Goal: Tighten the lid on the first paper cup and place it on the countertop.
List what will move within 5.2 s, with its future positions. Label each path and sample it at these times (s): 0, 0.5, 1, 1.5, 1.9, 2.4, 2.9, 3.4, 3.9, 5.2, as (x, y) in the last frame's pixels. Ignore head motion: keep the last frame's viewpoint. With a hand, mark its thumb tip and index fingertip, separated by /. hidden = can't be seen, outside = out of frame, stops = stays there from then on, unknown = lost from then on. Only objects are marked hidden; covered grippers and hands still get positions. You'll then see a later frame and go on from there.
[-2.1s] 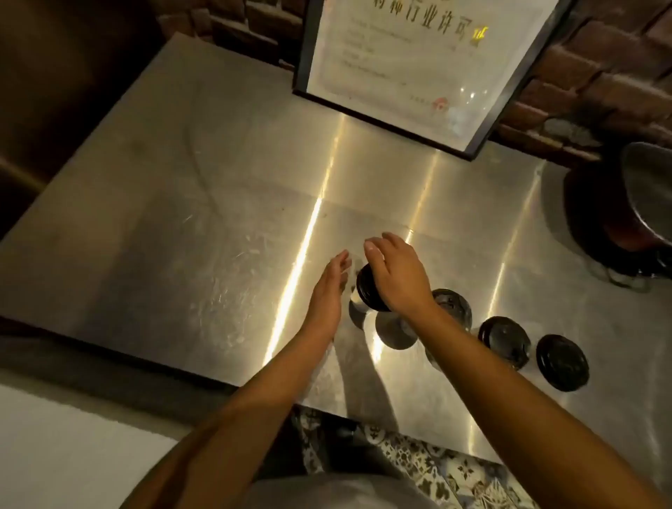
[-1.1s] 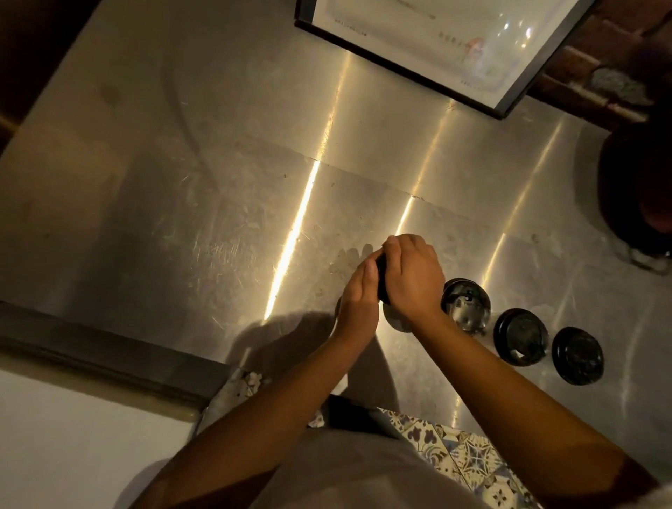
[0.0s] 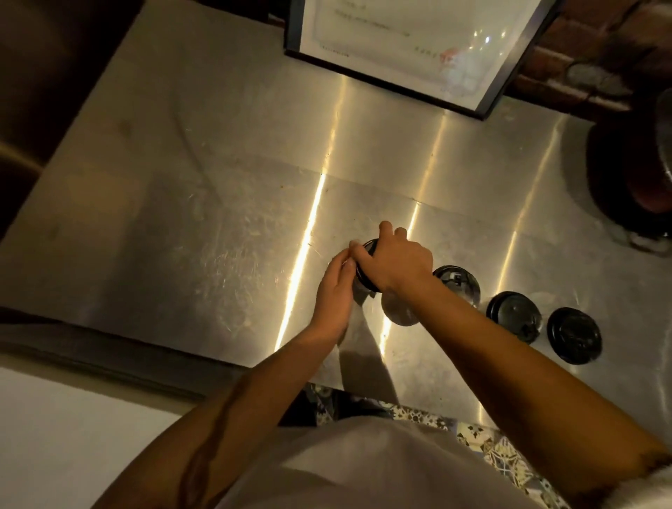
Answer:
white paper cup with black lid: (373, 268) (382, 272) (422, 269) (423, 287) (437, 300) (444, 296) (464, 296) (470, 291) (461, 292) (455, 260)
left hand: (350, 257)/(357, 246) (349, 245)/(353, 234) (389, 247)/(381, 214) (374, 241)/(375, 263) (409, 295)/(399, 256) (406, 277)/(409, 261) (432, 275)/(426, 247) (431, 299)/(413, 250) (429, 275)/(418, 241) (415, 261)/(400, 224)
right hand: (355, 238)/(382, 229) (409, 230)/(404, 235) (465, 227)/(440, 239) (486, 252)/(452, 251) (497, 259)/(451, 264) (507, 259)/(467, 256) (545, 263)/(497, 248) (562, 260)/(514, 240) (550, 263)/(501, 240) (521, 256)/(500, 218)

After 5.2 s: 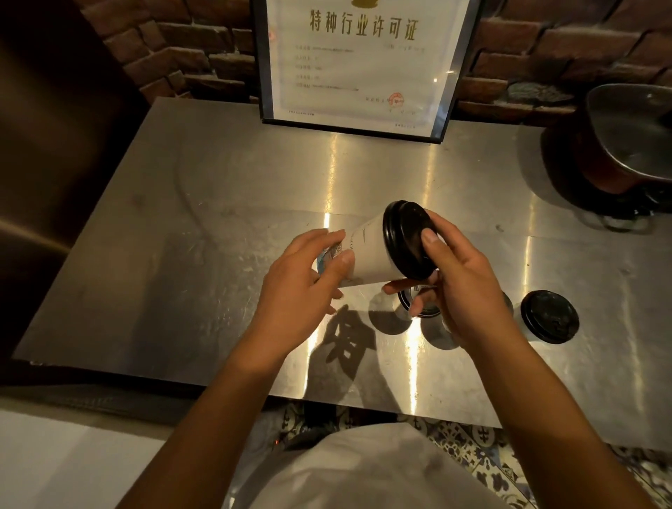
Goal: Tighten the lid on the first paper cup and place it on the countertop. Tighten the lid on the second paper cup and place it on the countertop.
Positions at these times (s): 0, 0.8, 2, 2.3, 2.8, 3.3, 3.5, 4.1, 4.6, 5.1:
white paper cup with black lid: (382, 248) (332, 271) (332, 289) stops
white paper cup with black lid: (419, 299) (419, 299) (432, 294) (435, 293) (436, 287) (428, 289) (419, 288) (405, 282) (410, 279) (453, 268)
left hand: (346, 252)/(339, 229) (325, 262)/(322, 240) (323, 279)/(315, 257) (330, 278)/(320, 255) (408, 285)/(408, 266) (394, 293)/(401, 277) (395, 292)/(402, 283) (397, 295)/(402, 285) (394, 297)/(403, 289) (410, 275)/(420, 266)
right hand: (426, 233)/(414, 209) (354, 270)/(357, 242) (403, 268)/(396, 254) (418, 276)/(416, 260) (417, 272)/(410, 267) (414, 268)/(415, 278) (415, 273)/(417, 276) (411, 276)/(414, 282) (399, 273)/(411, 271) (427, 256)/(436, 260)

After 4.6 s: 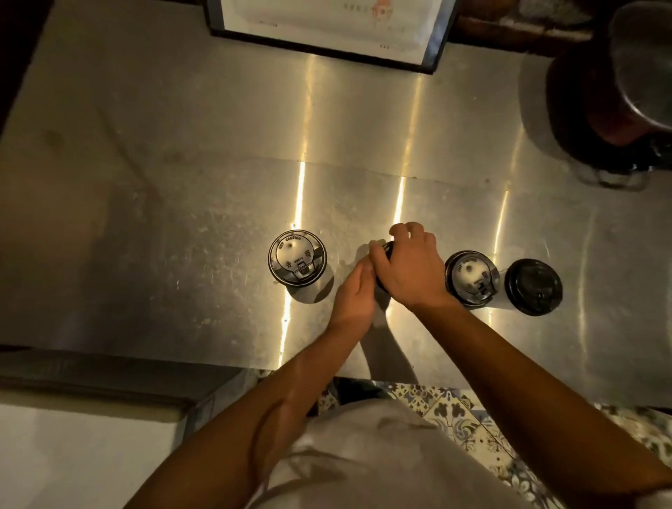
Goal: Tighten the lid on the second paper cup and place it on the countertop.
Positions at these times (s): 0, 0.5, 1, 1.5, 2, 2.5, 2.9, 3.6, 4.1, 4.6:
white paper cup with black lid: (390, 268) (416, 266) (438, 260) (440, 257) (450, 255) stops
left hand: (370, 264)/(381, 255) (389, 247)/(402, 236) (431, 243)/(408, 219) (404, 223)/(404, 217) (429, 259)/(418, 210) (433, 271)/(428, 218) (429, 245)/(409, 209) (409, 235)/(414, 202) (399, 233)/(405, 211) (410, 250)/(417, 220)
right hand: (377, 238)/(391, 235) (412, 225)/(422, 228) (496, 217)/(451, 223) (511, 217)/(466, 214) (504, 209)/(463, 219) (517, 209)/(475, 216) (522, 217)/(483, 207) (537, 224)/(495, 211) (536, 224)/(484, 210) (525, 218)/(474, 214)

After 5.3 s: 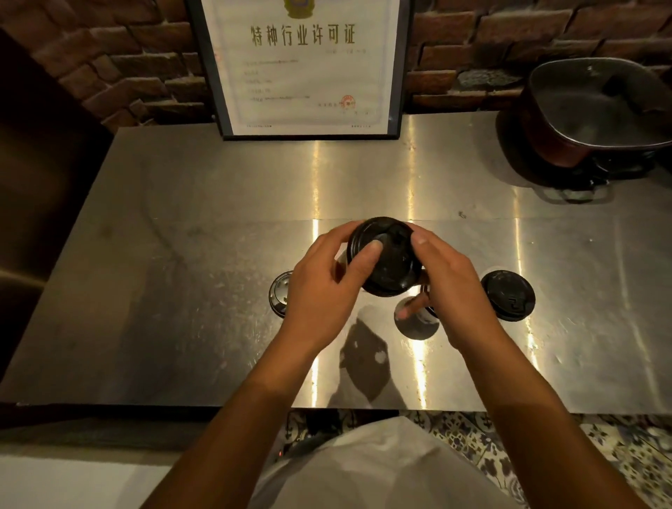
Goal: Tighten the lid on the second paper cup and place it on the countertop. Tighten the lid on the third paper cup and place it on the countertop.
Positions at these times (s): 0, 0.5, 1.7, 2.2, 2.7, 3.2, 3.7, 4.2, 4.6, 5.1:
white paper cup with black lid: (380, 257) (366, 285) (355, 295) (356, 296) (363, 293) stops
white paper cup with black lid: (432, 305) (432, 305) (432, 305) (432, 305) (432, 305) (453, 294) (440, 293) (447, 293) (455, 297) (491, 281)
left hand: (368, 236)/(368, 217) (349, 283)/(344, 257) (344, 299)/(334, 270) (347, 311)/(319, 273) (411, 301)/(413, 279) (426, 288)/(424, 274) (420, 295)/(422, 282) (417, 294)/(422, 284) (413, 295)/(427, 288) (419, 287)/(419, 278)
right hand: (417, 232)/(396, 222) (379, 281)/(382, 252) (366, 288)/(369, 267) (364, 292)/(374, 274) (452, 269)/(437, 258) (429, 257)/(433, 280) (429, 263)/(437, 284) (425, 267)/(432, 281) (418, 275)/(428, 275) (478, 239)/(474, 251)

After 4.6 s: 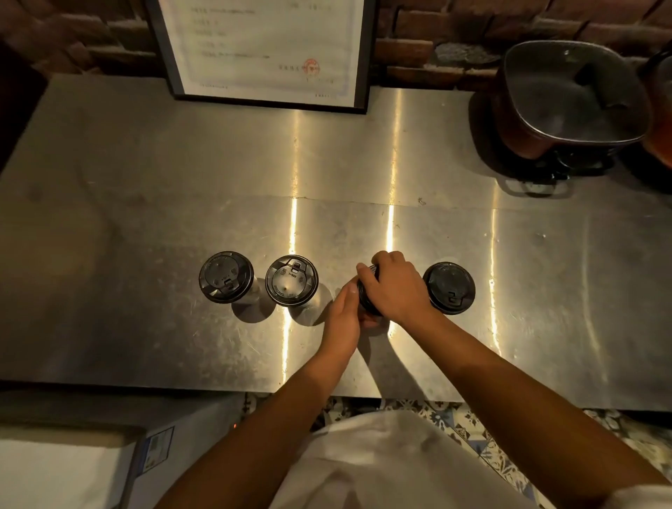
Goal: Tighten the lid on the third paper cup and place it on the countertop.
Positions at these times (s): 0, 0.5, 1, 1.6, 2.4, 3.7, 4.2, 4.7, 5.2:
white paper cup with black lid: (378, 293) (399, 277) (414, 253) (417, 248) stops
left hand: (353, 284)/(369, 277) (358, 276)/(361, 266) (370, 230)/(371, 205) (372, 222)/(379, 214) (391, 248)/(400, 219) (391, 222)/(391, 215) (392, 252)/(383, 219) (371, 240)/(358, 209) (406, 224)/(403, 210)
right hand: (360, 263)/(374, 263) (414, 231)/(413, 243) (470, 208)/(436, 215) (479, 212)/(448, 208) (474, 212)/(434, 213) (479, 216)/(442, 210) (480, 211)/(447, 208) (488, 211)/(455, 206) (458, 227)/(421, 222)

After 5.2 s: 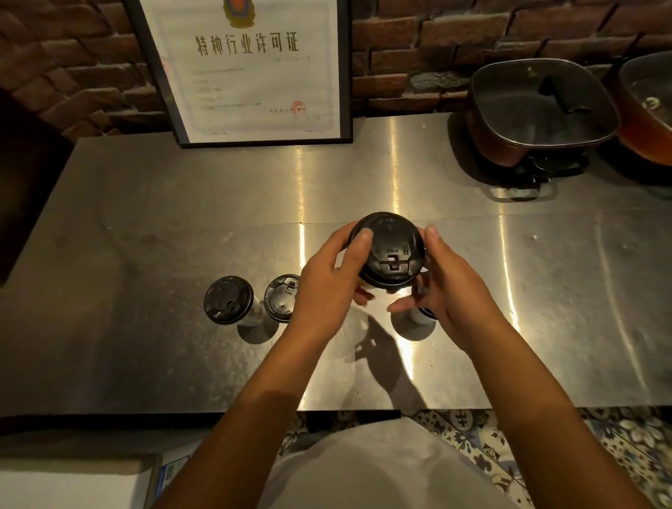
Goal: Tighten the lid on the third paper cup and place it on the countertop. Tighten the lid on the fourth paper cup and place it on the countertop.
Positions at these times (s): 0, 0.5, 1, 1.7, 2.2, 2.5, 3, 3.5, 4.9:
white paper cup with black lid: (385, 252) (370, 282) (351, 300) stops
white paper cup with black lid: (427, 299) (427, 299) (427, 299) (427, 299) (427, 299) (432, 296) (437, 292) (451, 288) (442, 292)
left hand: (365, 230)/(369, 220) (362, 280)/(345, 252) (339, 300)/(328, 278) (337, 311)/(324, 283) (341, 316)/(334, 291) (359, 290)/(362, 270) (411, 291)/(415, 277) (428, 284)/(434, 275) (418, 280)/(429, 275)
right hand: (417, 230)/(390, 231) (386, 279)/(388, 253) (364, 298)/(365, 276) (364, 296)/(364, 273) (366, 293)/(371, 278) (417, 273)/(408, 260) (424, 272)/(427, 261) (440, 265)/(439, 277) (433, 262)/(434, 275)

